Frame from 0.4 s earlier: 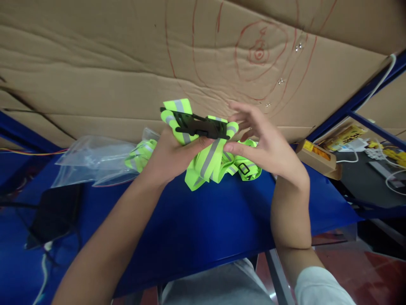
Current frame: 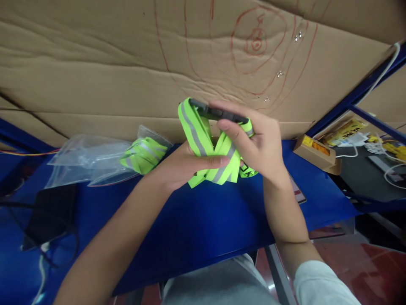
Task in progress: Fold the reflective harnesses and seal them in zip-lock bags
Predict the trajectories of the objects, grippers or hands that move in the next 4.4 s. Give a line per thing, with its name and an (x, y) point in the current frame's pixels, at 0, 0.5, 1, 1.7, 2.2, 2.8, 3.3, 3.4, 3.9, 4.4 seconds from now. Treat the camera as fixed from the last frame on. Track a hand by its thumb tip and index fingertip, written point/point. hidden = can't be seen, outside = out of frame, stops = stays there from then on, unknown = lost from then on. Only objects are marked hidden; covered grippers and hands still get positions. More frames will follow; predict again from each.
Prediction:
neon green reflective harness: (213, 142) (212, 147) (209, 146) (198, 155) (212, 142) (211, 153) (213, 159) (212, 156) (196, 130) (152, 105)
left hand: (233, 162)/(233, 139) (226, 160)/(231, 148) (223, 165)/(225, 159) (215, 174)/(219, 168) (223, 171)/(230, 161) (228, 168)/(230, 150) (229, 178)/(228, 164) (229, 173)/(229, 151) (221, 140)/(213, 124) (181, 104)/(176, 95)
right hand: (219, 122)/(208, 112) (214, 123)/(207, 130) (201, 145)/(212, 150) (200, 147)/(194, 139) (209, 120)/(213, 122) (213, 114)/(214, 129) (219, 124)/(221, 107) (217, 122)/(219, 110) (225, 103)/(220, 103) (184, 141)/(188, 143)

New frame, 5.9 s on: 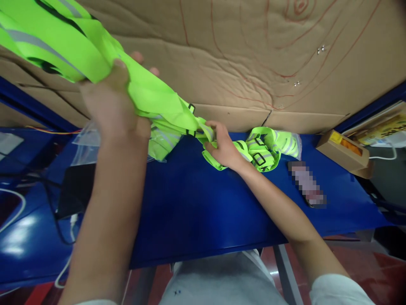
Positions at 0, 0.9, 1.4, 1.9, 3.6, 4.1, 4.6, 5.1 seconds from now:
neon green reflective harness: (108, 68) (223, 139) (225, 141) (243, 143) (240, 126) (225, 131) (218, 137) (253, 159)
left hand: (120, 63)/(110, 49) (243, 154)/(239, 157) (235, 164)/(235, 152) unknown
right hand: (207, 145)/(204, 125) (222, 159)/(224, 97) (225, 142)/(222, 118) (250, 111)/(236, 130) (248, 92)/(221, 109) (242, 95)/(216, 109) (206, 148)/(204, 128) (246, 164)/(251, 147)

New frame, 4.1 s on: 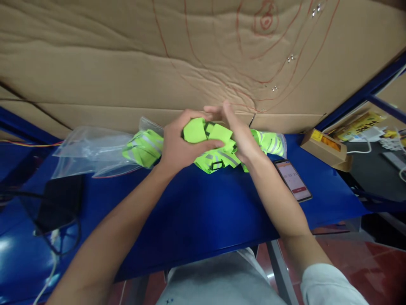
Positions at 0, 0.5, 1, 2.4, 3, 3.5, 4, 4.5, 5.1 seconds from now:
neon green reflective harness: (208, 136) (204, 142) (239, 160) (225, 171) (222, 173) (220, 176) (221, 192) (220, 198) (220, 206)
clear zip-lock bag: hidden hidden (105, 149) (179, 147) (188, 197) (181, 206) (182, 203) (179, 210) (178, 219)
clear zip-lock bag: hidden hidden hidden (185, 163) (172, 163) stops
left hand: (224, 140)/(210, 123) (186, 120)/(200, 125) (106, 141)/(64, 130) (166, 179)/(182, 167) (199, 210)/(205, 169) (207, 207)/(203, 174) (208, 206)/(210, 177) (214, 219)/(213, 178) (218, 226)/(218, 186)
right hand: (219, 102)/(199, 115) (191, 152)/(191, 133) (233, 166)/(238, 149) (221, 176)/(225, 159) (221, 179)/(221, 161) (218, 182)/(218, 164) (220, 197)/(213, 178) (216, 203)/(211, 188) (215, 210)/(211, 193)

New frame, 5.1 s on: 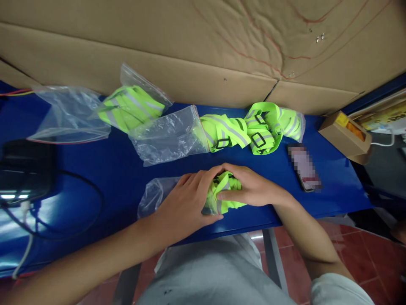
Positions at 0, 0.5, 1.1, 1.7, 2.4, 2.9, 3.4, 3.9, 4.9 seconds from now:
neon green reflective harness: (223, 191) (213, 175) (213, 170) (210, 178) (188, 185) (188, 177) (189, 179) (191, 184) (197, 193)
clear zip-lock bag: (174, 199) (169, 183) (180, 174) (206, 180) (189, 183) (191, 171) (190, 173) (193, 177) (197, 188)
left hand: (218, 210)/(222, 168) (214, 183)/(225, 158) (220, 175)/(225, 141) (226, 195)/(233, 135) (204, 166)/(207, 164) (191, 140)/(201, 144) (190, 141)/(198, 148) (191, 143)/(204, 153) (202, 154)/(212, 162)
right hand: (217, 195)/(213, 175) (211, 179)/(207, 161) (220, 196)/(204, 156) (220, 192)/(201, 180) (219, 179)/(219, 164) (228, 157)/(231, 160) (225, 160)/(230, 163) (226, 163)/(231, 165) (225, 172)/(230, 174)

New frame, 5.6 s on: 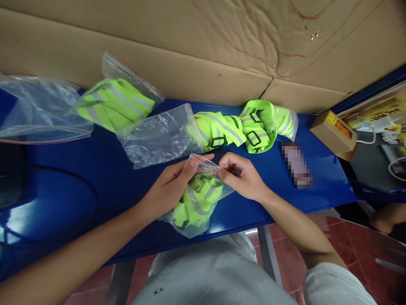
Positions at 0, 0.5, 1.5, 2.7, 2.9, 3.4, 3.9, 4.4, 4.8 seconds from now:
neon green reflective harness: (197, 202) (199, 208) (199, 215) (224, 150) (307, 107) (298, 115) (306, 122) stops
neon green reflective harness: (217, 130) (217, 130) (217, 130) (217, 130) (217, 130) (217, 130) (217, 130) (215, 138) (189, 146)
clear zip-lock bag: (197, 197) (199, 204) (201, 212) (226, 147) (307, 107) (298, 115) (307, 122) stops
left hand: (202, 158)/(211, 157) (208, 164)/(216, 161) (217, 201)/(223, 170) (195, 161)/(203, 147) (206, 174)/(213, 169) (213, 180)/(217, 180) (193, 162)/(198, 148) (202, 170)/(196, 138) (193, 152)/(189, 137)
right hand: (216, 174)/(221, 175) (215, 180)/(221, 179) (212, 173)/(216, 174) (254, 141)/(251, 138) (328, 112)/(319, 120) (303, 126)/(311, 123) (214, 151)/(209, 118) (228, 131)/(222, 127) (208, 174)/(211, 143)

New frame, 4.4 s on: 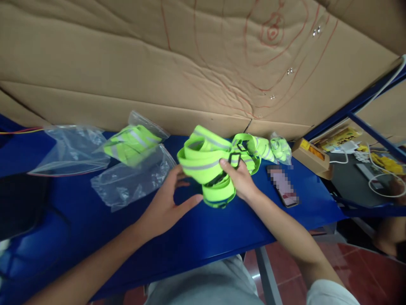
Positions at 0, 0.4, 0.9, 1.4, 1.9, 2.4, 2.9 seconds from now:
neon green reflective harness: (209, 165) (195, 172) (213, 168) (208, 190) (214, 185) (208, 195) (212, 188)
left hand: (199, 192)/(194, 166) (192, 177)/(189, 165) (199, 188)/(191, 174) (195, 194)/(201, 177) (196, 187)/(188, 180) (193, 181)/(195, 173) (200, 205)/(204, 188)
right hand: (219, 160)/(215, 156) (204, 195)/(206, 170) (219, 171)/(219, 162) (205, 185)/(199, 187) (227, 166)/(224, 158) (201, 200)/(201, 189) (211, 196)/(198, 194)

